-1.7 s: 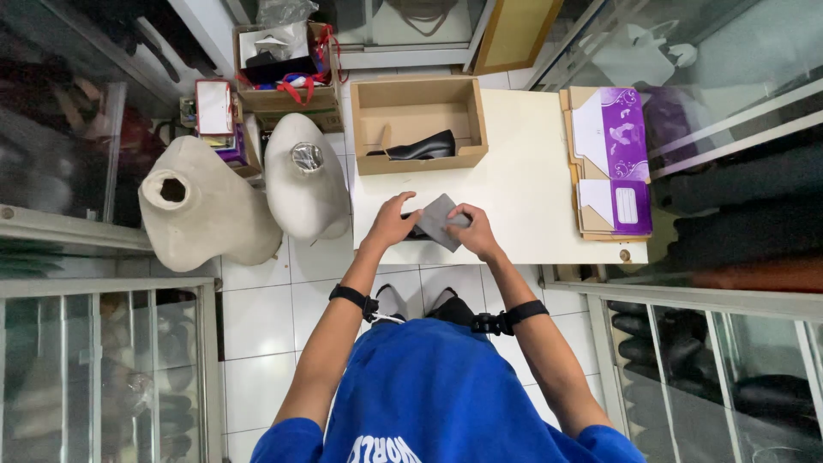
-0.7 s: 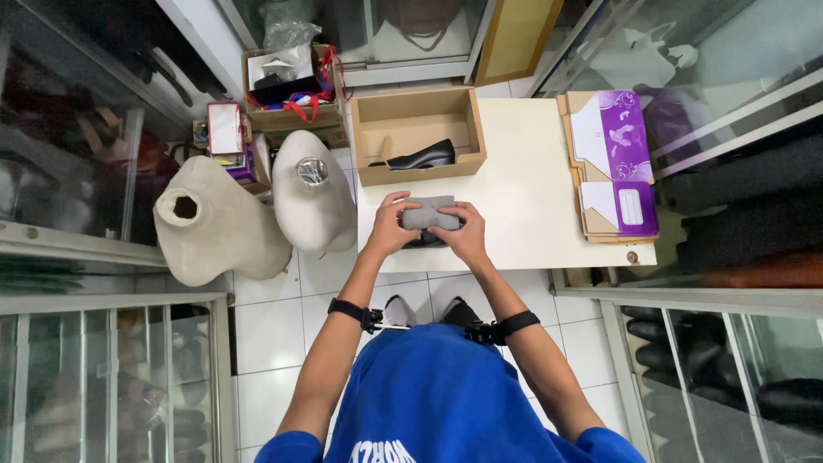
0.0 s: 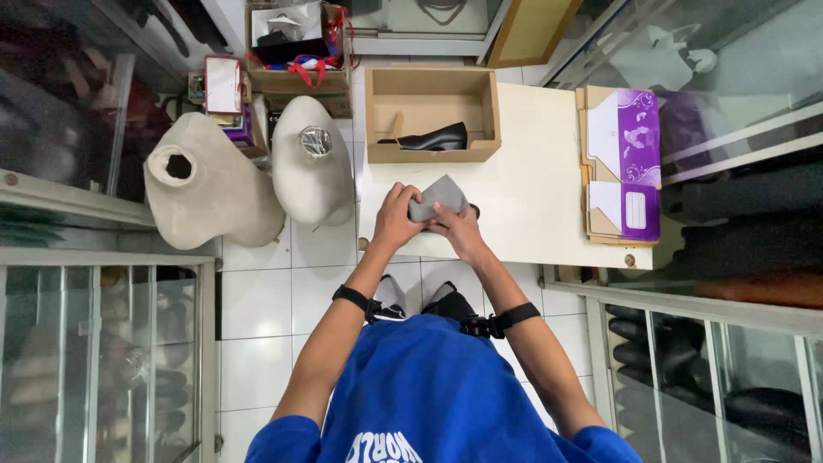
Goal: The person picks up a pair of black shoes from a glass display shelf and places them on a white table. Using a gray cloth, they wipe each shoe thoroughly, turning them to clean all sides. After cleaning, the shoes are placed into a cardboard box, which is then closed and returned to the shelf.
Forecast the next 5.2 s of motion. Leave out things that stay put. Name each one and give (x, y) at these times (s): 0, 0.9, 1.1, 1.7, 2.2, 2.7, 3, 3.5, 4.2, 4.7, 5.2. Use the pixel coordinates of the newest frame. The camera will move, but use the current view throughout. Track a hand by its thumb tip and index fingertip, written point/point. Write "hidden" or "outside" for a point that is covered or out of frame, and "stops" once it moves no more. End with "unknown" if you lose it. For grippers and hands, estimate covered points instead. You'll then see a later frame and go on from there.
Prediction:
gray cloth: (438, 199) (429, 217) (418, 218) (423, 215) (428, 222) (449, 216) (440, 239) (433, 231) (461, 237) (467, 236) (482, 223)
black shoe: (444, 216) (439, 220) (440, 223) (443, 221) (445, 223) (436, 229) (445, 227) (440, 227) (440, 239) (448, 219) (439, 213)
left hand: (431, 222)/(416, 202) (412, 241)/(407, 211) (413, 242)/(408, 212) (413, 243)/(412, 220) (413, 246)/(412, 214) (412, 248)/(407, 216) (420, 248)/(415, 219) (421, 240)/(416, 212) (420, 259)/(409, 233) (433, 241)/(426, 226) (441, 240)/(419, 217)
right hand: (437, 203)/(433, 204) (432, 224)/(436, 212) (415, 224)/(427, 212) (421, 227)/(422, 219) (433, 227)/(427, 215) (455, 216)/(459, 203) (444, 242)/(432, 233) (440, 233)/(442, 226) (468, 240)/(470, 226) (472, 234)/(473, 233) (481, 229)/(487, 217)

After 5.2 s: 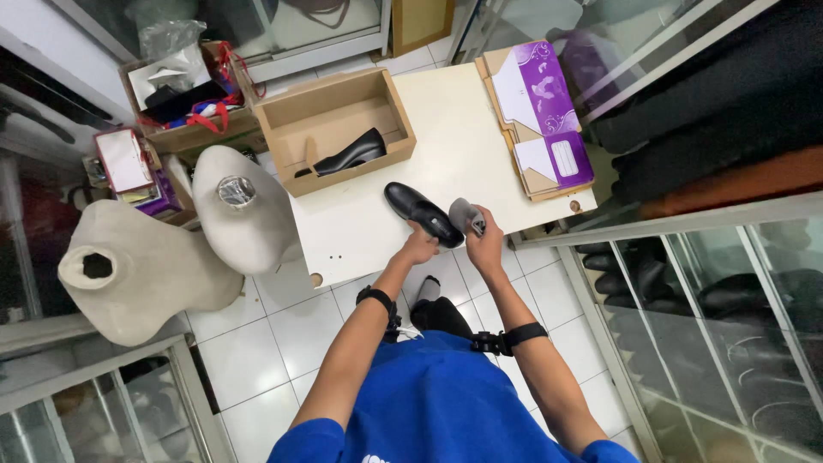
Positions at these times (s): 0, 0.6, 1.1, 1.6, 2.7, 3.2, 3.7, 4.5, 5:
gray cloth: (467, 216) (447, 218) (438, 220) (481, 204) (427, 243) stops
black shoe: (423, 213) (448, 222) (444, 221) (462, 230) (488, 221) (374, 173) (264, 138) (302, 146) (271, 180)
brown cardboard shoe box: (336, 131) (336, 131) (336, 131) (336, 131) (336, 131) (336, 131) (336, 131) (336, 131) (203, 146)
left hand: (434, 238)/(407, 219) (427, 237)/(416, 198) (437, 246)/(425, 194) (437, 252)/(426, 200) (427, 213)/(415, 204) (347, 163)/(333, 156) (348, 172)/(329, 143) (308, 182)/(296, 157) (289, 182)/(287, 171)
right hand: (469, 220)/(473, 207) (447, 226)/(450, 211) (434, 230)/(437, 213) (469, 209)/(465, 197) (489, 241)/(477, 213) (419, 160)/(412, 144) (361, 140)/(377, 101) (346, 186)/(326, 157) (404, 140)/(407, 124)

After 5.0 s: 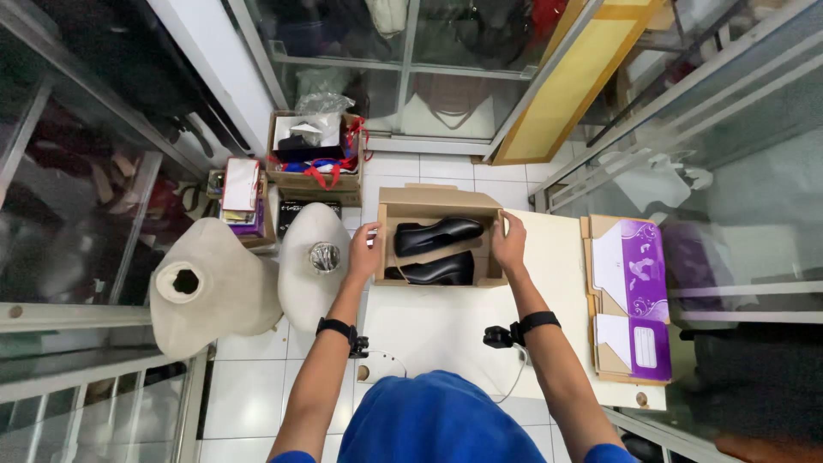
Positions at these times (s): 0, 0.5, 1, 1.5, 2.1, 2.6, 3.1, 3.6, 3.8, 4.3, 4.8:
brown cardboard shoe box: (440, 240) (446, 253) (430, 267) (425, 234) (421, 231) (420, 226) (413, 238) (419, 238) stops
left hand: (379, 234)/(379, 224) (385, 246)/(381, 227) (371, 257)/(366, 235) (357, 231)/(353, 218) (389, 258)/(366, 228) (387, 254)/(360, 220) (368, 242)/(359, 236) (370, 243)/(366, 232) (371, 235)/(359, 241) (376, 225)/(373, 226) (381, 234)/(361, 214)
right hand: (494, 222)/(500, 209) (506, 221)/(502, 221) (504, 239)/(499, 227) (468, 266)/(476, 242) (451, 273)/(463, 251) (449, 266)/(462, 247) (444, 276)/(490, 234) (468, 241)/(479, 230) (473, 241)/(476, 234) (470, 225)/(479, 233) (481, 226)/(482, 225)

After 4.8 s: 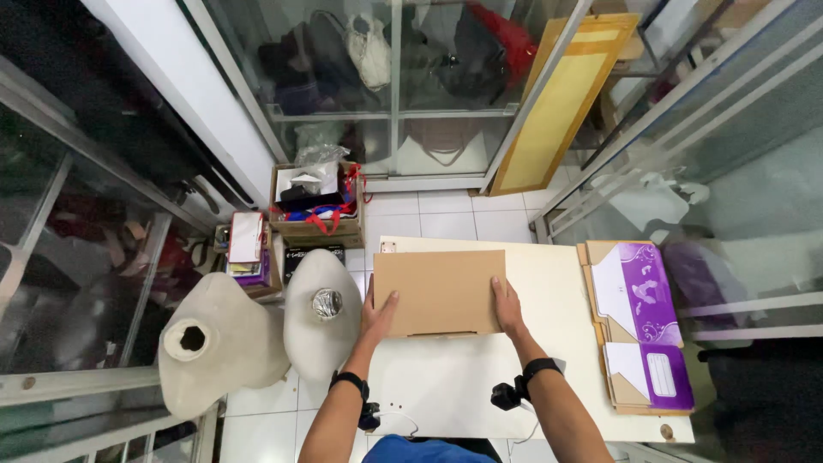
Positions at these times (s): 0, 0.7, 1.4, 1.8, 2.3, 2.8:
brown cardboard shoe box: (440, 292) (447, 310) outside outside outside outside
left hand: (396, 294)/(374, 274) (375, 307)/(378, 300) (676, 429)/(657, 381) outside outside outside
right hand: (495, 277)/(496, 274) (514, 296)/(498, 290) outside outside unknown

